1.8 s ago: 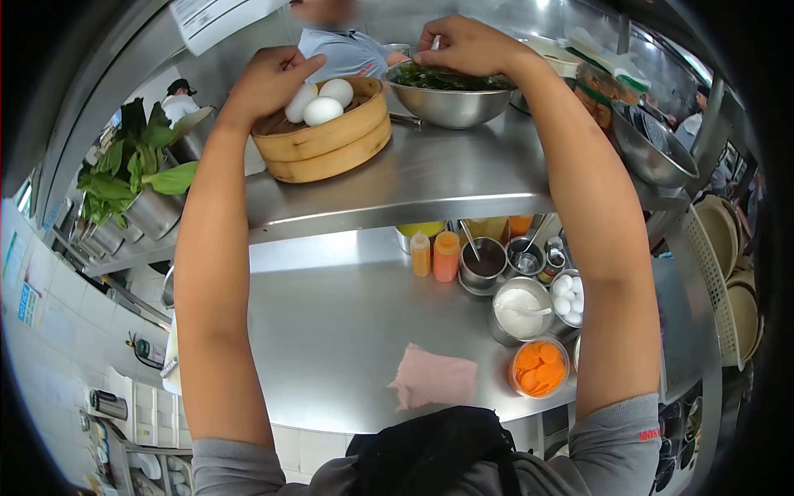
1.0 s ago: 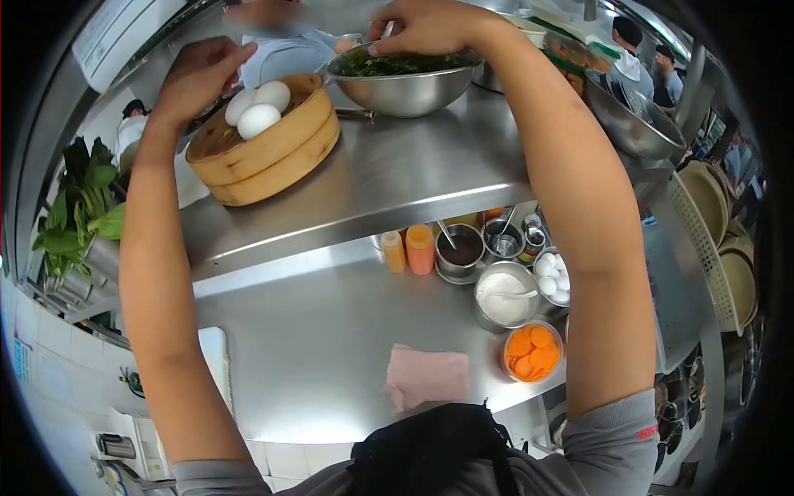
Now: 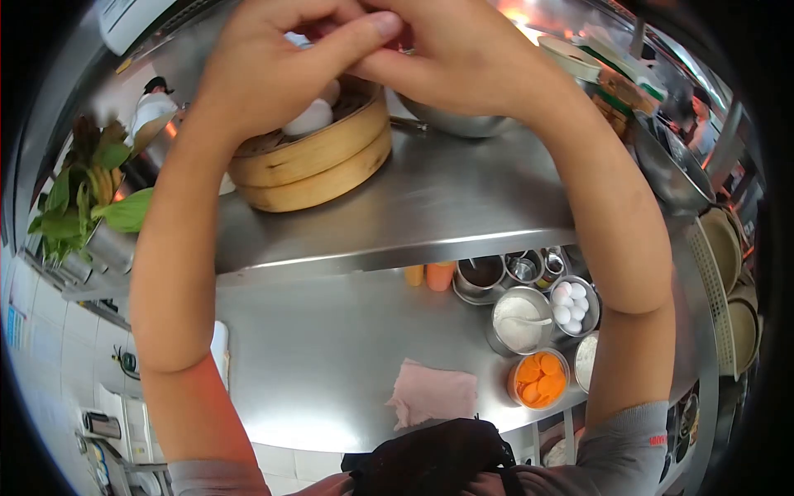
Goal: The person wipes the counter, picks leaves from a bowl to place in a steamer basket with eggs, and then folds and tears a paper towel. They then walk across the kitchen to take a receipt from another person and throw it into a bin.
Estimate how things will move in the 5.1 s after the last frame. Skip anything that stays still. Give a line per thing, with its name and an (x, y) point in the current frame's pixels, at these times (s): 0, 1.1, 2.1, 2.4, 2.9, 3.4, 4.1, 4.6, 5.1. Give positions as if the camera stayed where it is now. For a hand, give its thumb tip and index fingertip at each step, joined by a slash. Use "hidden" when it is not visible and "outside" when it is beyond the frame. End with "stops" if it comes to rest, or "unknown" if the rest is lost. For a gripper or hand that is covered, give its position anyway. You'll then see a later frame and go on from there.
left hand: (372, 31)/(367, 34) outside (338, 10)/(335, 27) (323, 13)/(312, 29) (338, 26)/(324, 40) (334, 29)/(334, 33) (332, 41)/(346, 30) (344, 48)/(364, 24) (328, 17)/(329, 35)
right hand: (360, 50)/(363, 33) (372, 18)/(386, 17) (373, 11)/(408, 11) (399, 9)/(402, 9) (408, 49)/(421, 44) (419, 51)/(427, 46) (426, 45)/(427, 44) (406, 34)/(401, 33) outside/(400, 40)

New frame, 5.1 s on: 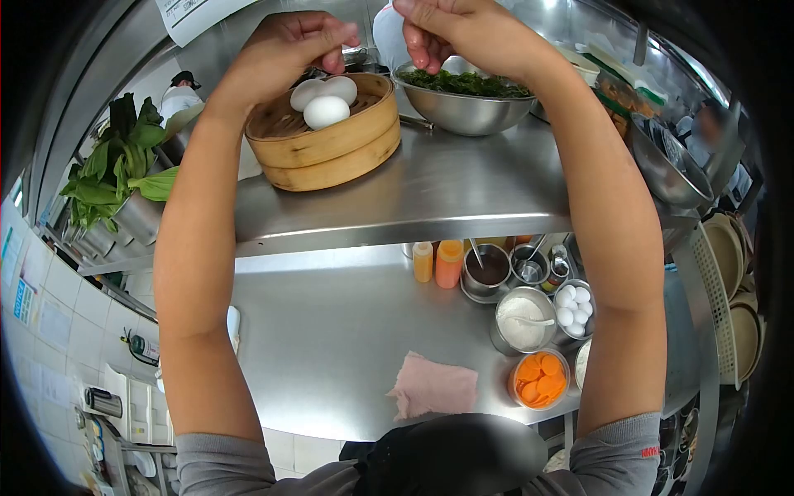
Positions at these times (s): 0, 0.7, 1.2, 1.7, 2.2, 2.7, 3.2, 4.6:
left hand: (346, 28)/(348, 43) (354, 39)/(349, 43) (344, 36)/(326, 55) (339, 37)/(320, 59) (336, 26)/(315, 50) (302, 93)/(299, 85) (413, 373)/(414, 362) (349, 356)/(368, 352)
right hand: (397, 7)/(406, 49) (401, 26)/(423, 26) (433, 18)/outside (565, 256)/(553, 221) (434, 403)/(432, 391) (431, 409)/(428, 385) (434, 402)/(429, 380) (607, 33)/(606, 33)

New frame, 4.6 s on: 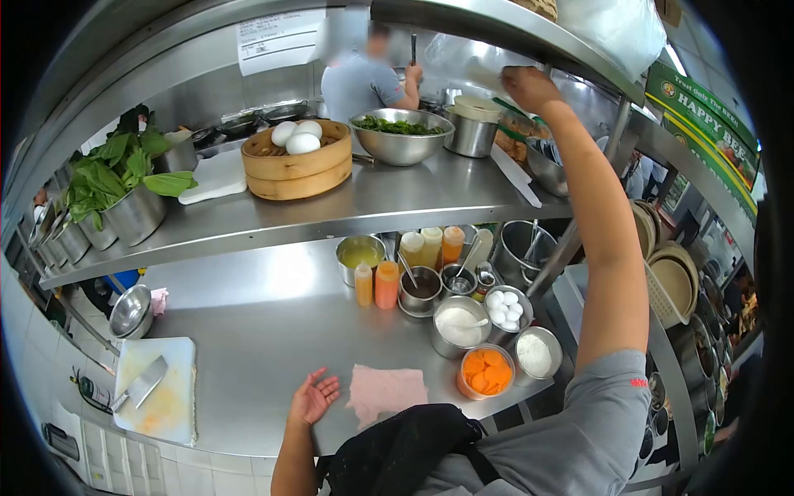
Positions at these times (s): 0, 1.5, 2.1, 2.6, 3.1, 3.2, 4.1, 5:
white paper towel: hidden hidden hidden hidden (476, 221) (387, 328) (381, 358) (359, 374)
left hand: (307, 371)/(324, 366) (306, 372)/(322, 367) (306, 370)/(322, 364) (307, 370)/(323, 364) (325, 355)/(345, 347) (345, 346)/(366, 340) (376, 370)/(371, 359) (352, 374)/(366, 378)
right hand: (507, 80)/(508, 80) (535, 101)/(537, 100) (536, 100)/(540, 103) (550, 88)/(555, 89) (486, 279)/(488, 274) (410, 354)/(413, 349) (392, 361)/(399, 345) (369, 407)/(363, 398)

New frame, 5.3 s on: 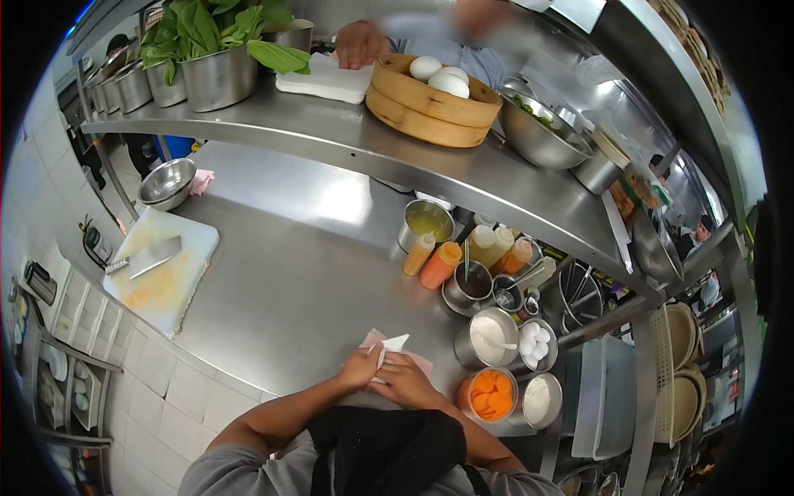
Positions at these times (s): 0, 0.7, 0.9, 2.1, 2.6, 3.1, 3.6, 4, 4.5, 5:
white paper towel: (391, 346) (375, 376) (370, 373) (374, 376) (370, 371) (372, 348) (356, 355) (354, 365) (360, 346) (362, 364)
left hand: (376, 340)/(382, 354) (381, 362)/(388, 374) (375, 356)/(383, 366) (375, 363)/(374, 360) (361, 355)/(361, 354) (362, 340)/(369, 341) (353, 345)/(369, 353) (354, 356)/(363, 360) (358, 331)/(370, 342) (352, 345)/(352, 357)
right hand: (373, 385)/(370, 371) (377, 380)/(373, 361) (373, 371)/(367, 361) (382, 371)/(386, 367) (388, 370)/(386, 369) (392, 362)/(390, 343) (358, 386)/(355, 376) (349, 389)/(351, 384) (350, 381)/(349, 351) (370, 373)/(352, 361)

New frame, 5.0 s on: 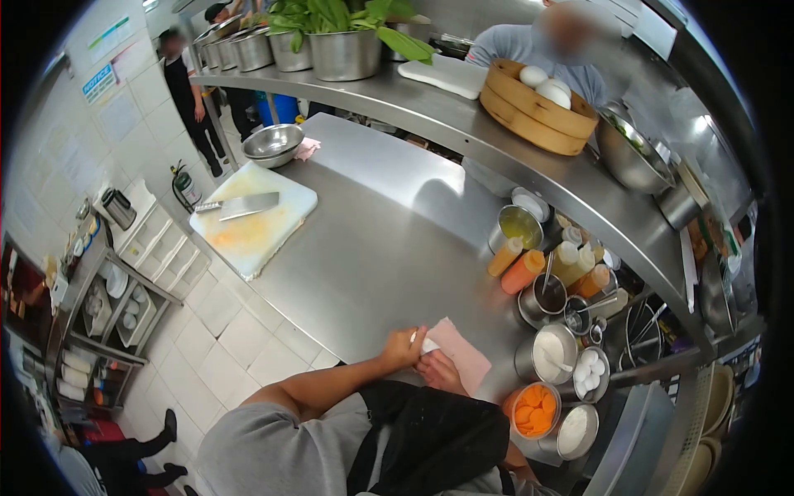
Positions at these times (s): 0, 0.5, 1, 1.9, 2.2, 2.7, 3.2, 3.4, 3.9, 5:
white paper towel: (427, 345) (426, 364) (434, 359) (417, 366) (429, 358) (429, 353) (425, 361) (426, 363) (419, 367) (478, 337)
left hand: (423, 324)/(419, 337) (431, 359)/(421, 358) (422, 356)/(418, 352) (429, 366)/(430, 360) (427, 358)/(426, 354) (418, 340)/(421, 334) (411, 347)/(416, 345) (409, 349)/(415, 348) (416, 319)/(423, 316) (451, 323)/(456, 332)
right hand: (432, 355)/(418, 340) (431, 358)/(420, 357) (454, 349)/(445, 349) (426, 361)/(419, 360) (453, 353)/(446, 350) (439, 356)/(437, 347) (454, 359)/(454, 355) (454, 355)/(453, 353) (456, 366)/(450, 368) (514, 344)/(507, 348)

